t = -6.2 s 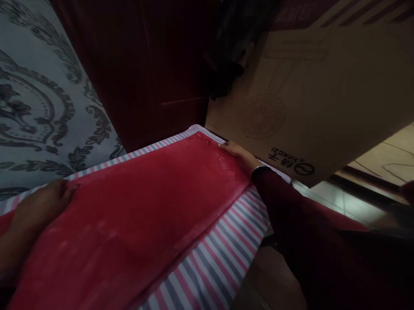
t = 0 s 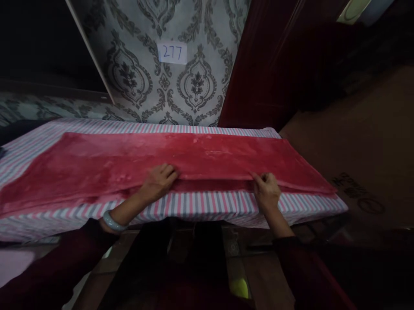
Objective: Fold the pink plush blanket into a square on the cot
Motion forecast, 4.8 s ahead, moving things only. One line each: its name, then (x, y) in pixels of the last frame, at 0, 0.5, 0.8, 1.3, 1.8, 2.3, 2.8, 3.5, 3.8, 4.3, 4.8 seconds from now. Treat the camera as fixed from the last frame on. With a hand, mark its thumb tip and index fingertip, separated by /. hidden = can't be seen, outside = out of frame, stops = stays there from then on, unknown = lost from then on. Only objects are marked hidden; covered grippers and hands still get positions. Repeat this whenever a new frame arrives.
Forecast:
pink plush blanket: (169, 159) (169, 160) (168, 160) (167, 160) (169, 161) (170, 153) (167, 157) (191, 155) (197, 153) (215, 148) (215, 148)
left hand: (173, 177)/(178, 176) (170, 185)/(178, 183) (172, 188)/(178, 187) (168, 183)/(176, 182) (172, 190)/(184, 187) (189, 169)/(195, 171) (204, 137)/(201, 137) (209, 128)/(204, 134) (211, 129)/(205, 131) (226, 142)/(226, 135) (234, 179)/(244, 170)
right hand: (255, 179)/(249, 174) (251, 184)/(246, 181) (252, 186)/(248, 183) (254, 186)/(247, 184) (242, 191)/(236, 187) (206, 190)/(202, 176) (200, 198)/(197, 180) (200, 193)/(199, 177) (202, 192)/(201, 176) (251, 162)/(254, 152) (295, 170)/(297, 165)

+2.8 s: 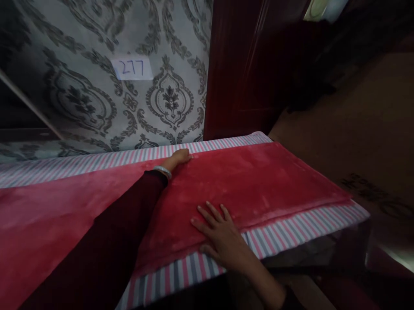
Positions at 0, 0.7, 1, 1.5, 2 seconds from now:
pink plush blanket: (139, 211) (175, 199) (183, 192) (205, 189) (205, 189)
left hand: (191, 157)/(188, 157) (195, 147)/(190, 154) (197, 147)/(192, 149) (217, 161)/(216, 152) (237, 208)/(246, 193)
right hand: (199, 250)/(190, 222) (197, 248)/(193, 220) (199, 243)/(195, 218) (253, 185)/(253, 170) (302, 180)/(301, 172)

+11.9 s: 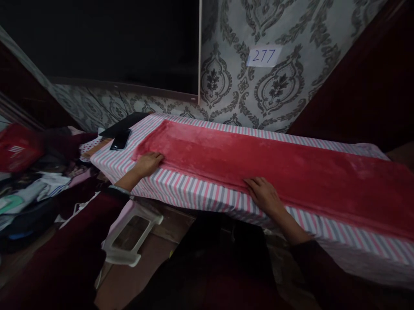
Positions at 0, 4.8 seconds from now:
pink plush blanket: (252, 164) (239, 154)
right hand: (250, 186)/(243, 180) (384, 193)/(392, 186)

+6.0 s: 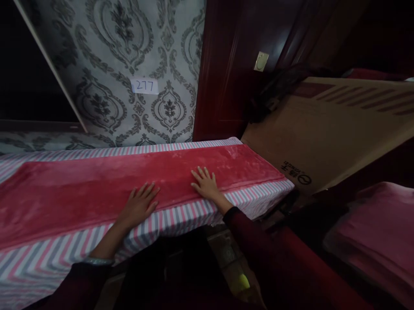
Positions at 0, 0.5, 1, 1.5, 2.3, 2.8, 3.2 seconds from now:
left hand: (156, 201)/(159, 189) (157, 201)/(160, 189) (159, 204)/(161, 191) (122, 207)/(118, 194) (47, 219)/(41, 209) outside outside
right hand: (192, 183)/(193, 172) (186, 187)/(187, 176) (166, 198)/(165, 187) (169, 200)/(167, 189) (172, 201)/(169, 191) stops

